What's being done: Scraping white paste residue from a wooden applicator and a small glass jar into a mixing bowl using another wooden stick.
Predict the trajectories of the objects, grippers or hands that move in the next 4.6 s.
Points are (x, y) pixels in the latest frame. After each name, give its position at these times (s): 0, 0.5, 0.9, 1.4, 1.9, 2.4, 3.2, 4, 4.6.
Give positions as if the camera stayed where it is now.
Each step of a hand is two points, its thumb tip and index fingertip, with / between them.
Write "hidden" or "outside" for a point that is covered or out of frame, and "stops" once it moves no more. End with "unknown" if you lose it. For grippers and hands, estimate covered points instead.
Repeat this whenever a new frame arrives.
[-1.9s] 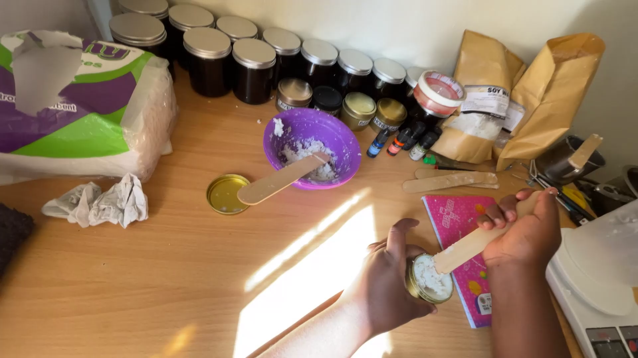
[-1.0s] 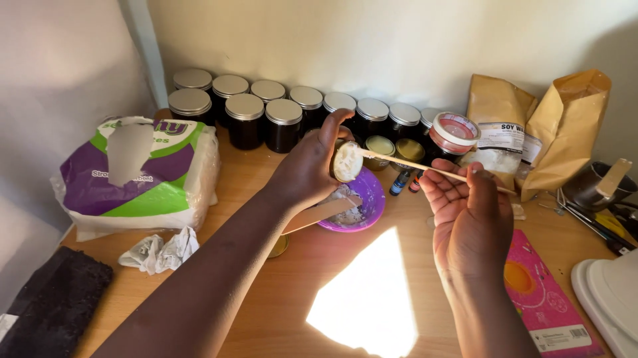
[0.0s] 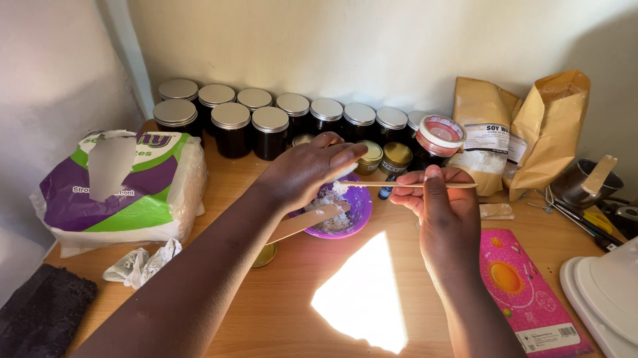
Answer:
small gold jar of white paste: (344, 171) (358, 226) (373, 283) (378, 299) stops
flat wooden stick: (407, 184) (402, 194) (388, 223) (378, 226) (328, 232) (351, 223) (387, 206) (394, 219) (374, 211)
flat wooden stick: (302, 223) (302, 223) (302, 223) (302, 223) (287, 227) (290, 223) (300, 228) stops
left hand: (320, 175)/(372, 143) (306, 143)/(340, 112) (390, 313)/(340, 233) (308, 240)/(292, 245) (248, 228)/(278, 236) (236, 234)/(272, 233) (281, 230)/(288, 228) (277, 234)/(294, 237) (266, 231)/(283, 230)
right hand: (433, 171)/(426, 178) (427, 185)/(417, 188) (411, 241)/(404, 222) (391, 246)/(382, 236) (350, 283)/(337, 260) (369, 260)/(359, 238) (412, 213)/(414, 217) (413, 221)/(422, 227) (389, 225)/(379, 207)

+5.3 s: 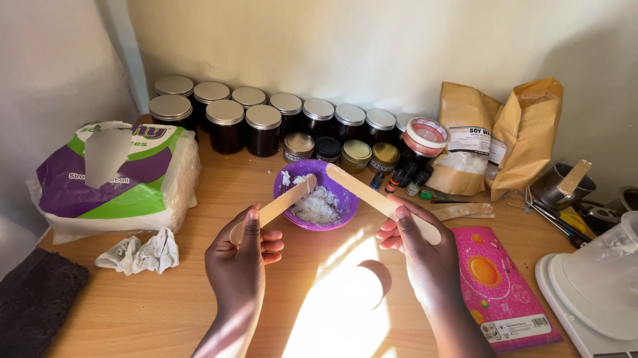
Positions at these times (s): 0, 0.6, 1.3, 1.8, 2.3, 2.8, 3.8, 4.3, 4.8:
small gold jar of white paste: (361, 287) (361, 287) (361, 287) (361, 287) (361, 287) (361, 287) (361, 287) (361, 287) (408, 300)
flat wooden stick: (384, 204) (352, 227) (372, 207) (345, 207) (381, 194) (394, 205) (399, 211) (464, 223) (501, 255)
flat wooden stick: (274, 208) (269, 224) (274, 221) (246, 204) (304, 229) (297, 221) (278, 208) (291, 216) (291, 216)
left hand: (251, 214)/(261, 207) (246, 217)/(267, 225) (249, 225)/(268, 234) (218, 223)/(236, 225) (280, 237)/(289, 212) (273, 232)/(275, 211) (245, 223)/(247, 210) (281, 241)/(266, 244) (419, 329)/(388, 261)
right hand: (401, 212)/(392, 196) (373, 236)/(361, 230) (394, 214)/(380, 208) (353, 212)/(343, 211) (404, 205)/(397, 192) (420, 212)/(408, 205) (418, 213)/(414, 218) (540, 209)/(511, 214) (552, 213)/(541, 215)

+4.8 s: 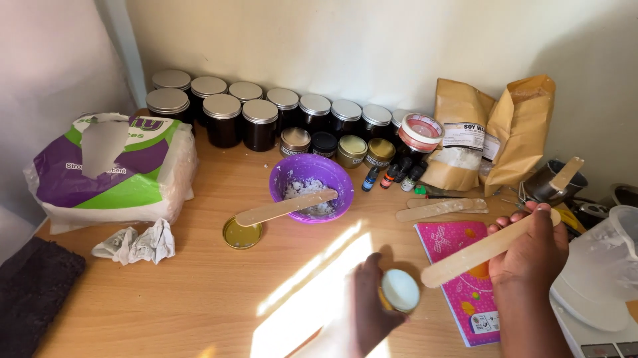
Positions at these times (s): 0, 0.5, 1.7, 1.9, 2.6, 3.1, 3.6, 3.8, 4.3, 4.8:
small gold jar of white paste: (399, 291) (427, 293) stops
flat wooden stick: (489, 248) (505, 250) (507, 260) (504, 261) (496, 257) (487, 256) (471, 258) (474, 269) (513, 259) (519, 257)
left hand: (409, 320)/(380, 254) (430, 326)/(415, 257) (438, 326)/(424, 281) (438, 329)/(424, 280) (438, 331)/(423, 280) (438, 330)/(425, 278) (438, 329)/(426, 283) (438, 326)/(426, 282) (428, 316)/(421, 271) (441, 321)/(423, 281)
right hand: (539, 206)/(528, 208) (571, 212)/(548, 213) (567, 231)/(547, 237) (561, 230)/(543, 236) (549, 221)/(534, 230) (535, 217)/(521, 224) (502, 215)/(495, 223) (509, 233)/(504, 235) (548, 244)/(562, 236) (580, 225)/(559, 232)

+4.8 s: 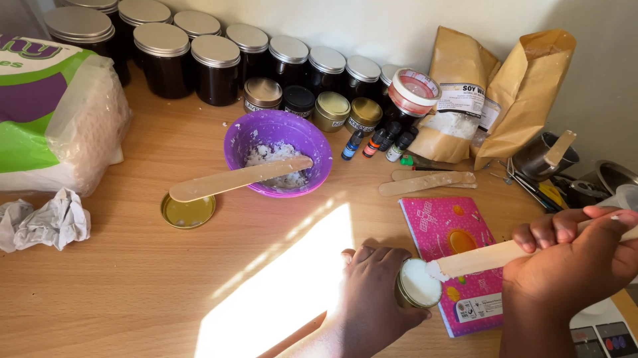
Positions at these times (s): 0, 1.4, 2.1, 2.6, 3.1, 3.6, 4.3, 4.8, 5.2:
flat wooden stick: (533, 248) (459, 240) (525, 246) (525, 249) (502, 243) (479, 236) (499, 245) (524, 252) (502, 244)
left hand: (430, 316)/(411, 269) (425, 321)/(412, 274) (423, 320)/(410, 250) (421, 320)/(412, 261) (422, 319)/(412, 263) (424, 323)/(414, 264) (416, 318)/(398, 226) (426, 323)/(415, 268) (428, 326)/(419, 268)
right hand: (621, 212)/(591, 220) (497, 192)/(486, 202) (585, 222)/(581, 223) (604, 217)/(568, 222) (570, 204)/(543, 210) (530, 195)/(511, 203) (546, 208)/(541, 212) (603, 217)/(567, 224) (565, 204)/(541, 210)

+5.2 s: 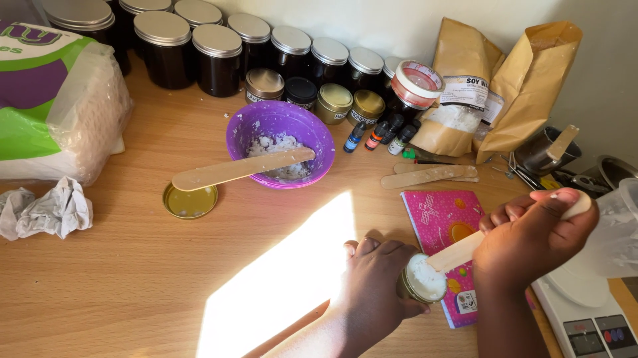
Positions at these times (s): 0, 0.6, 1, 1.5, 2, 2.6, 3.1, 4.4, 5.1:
flat wooden stick: (504, 235) (471, 235) (481, 237) (527, 241) (498, 235) (464, 235) (474, 237) (534, 242) (532, 246)
left hand: (430, 316)/(420, 260) (428, 318)/(422, 261) (409, 311)/(416, 235) (424, 314)/(418, 258) (424, 315)/(418, 262) (426, 319)/(418, 263) (429, 319)/(417, 260) (430, 315)/(418, 253) (444, 339)/(420, 219)
right hand: (569, 194)/(544, 201) (514, 190)/(499, 200) (513, 209)/(520, 205) (600, 208)/(575, 212) (557, 193)/(536, 200) (502, 189)/(490, 198) (505, 203)/(506, 204) (602, 214)/(590, 211) (612, 222)/(604, 244)

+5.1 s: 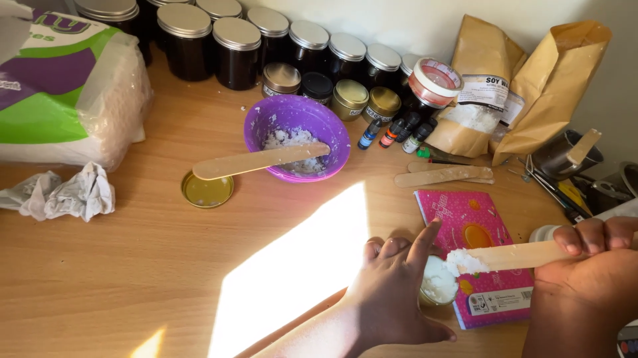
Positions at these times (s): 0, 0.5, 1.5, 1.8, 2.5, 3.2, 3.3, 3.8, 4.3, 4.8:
small gold jar of white paste: (438, 281) (439, 284) (436, 283) (434, 283) (434, 279) (429, 267) (428, 267) (427, 266) (423, 262) (420, 258)
flat wooden stick: (548, 252) (552, 249) (521, 239) (487, 234) (486, 243) (517, 240) (524, 239) (503, 236) (483, 238) (489, 231)
left hand: (456, 340)/(435, 219) (435, 315)/(444, 230) (438, 320)/(426, 221) (440, 324)/(424, 219) (440, 318)/(419, 215) (431, 297)/(418, 214) (432, 295)/(418, 213) (433, 297)/(413, 212) (434, 290)/(407, 210) (433, 285)/(403, 209)
right hand: (636, 230)/(626, 252) (636, 217)/(634, 228) (588, 197)/(561, 206) (537, 184)/(519, 196) (520, 211)/(519, 211) (580, 218)/(569, 216) (590, 217)/(581, 215) (567, 204)/(545, 208) (520, 220)/(521, 214) (527, 220)/(532, 209)

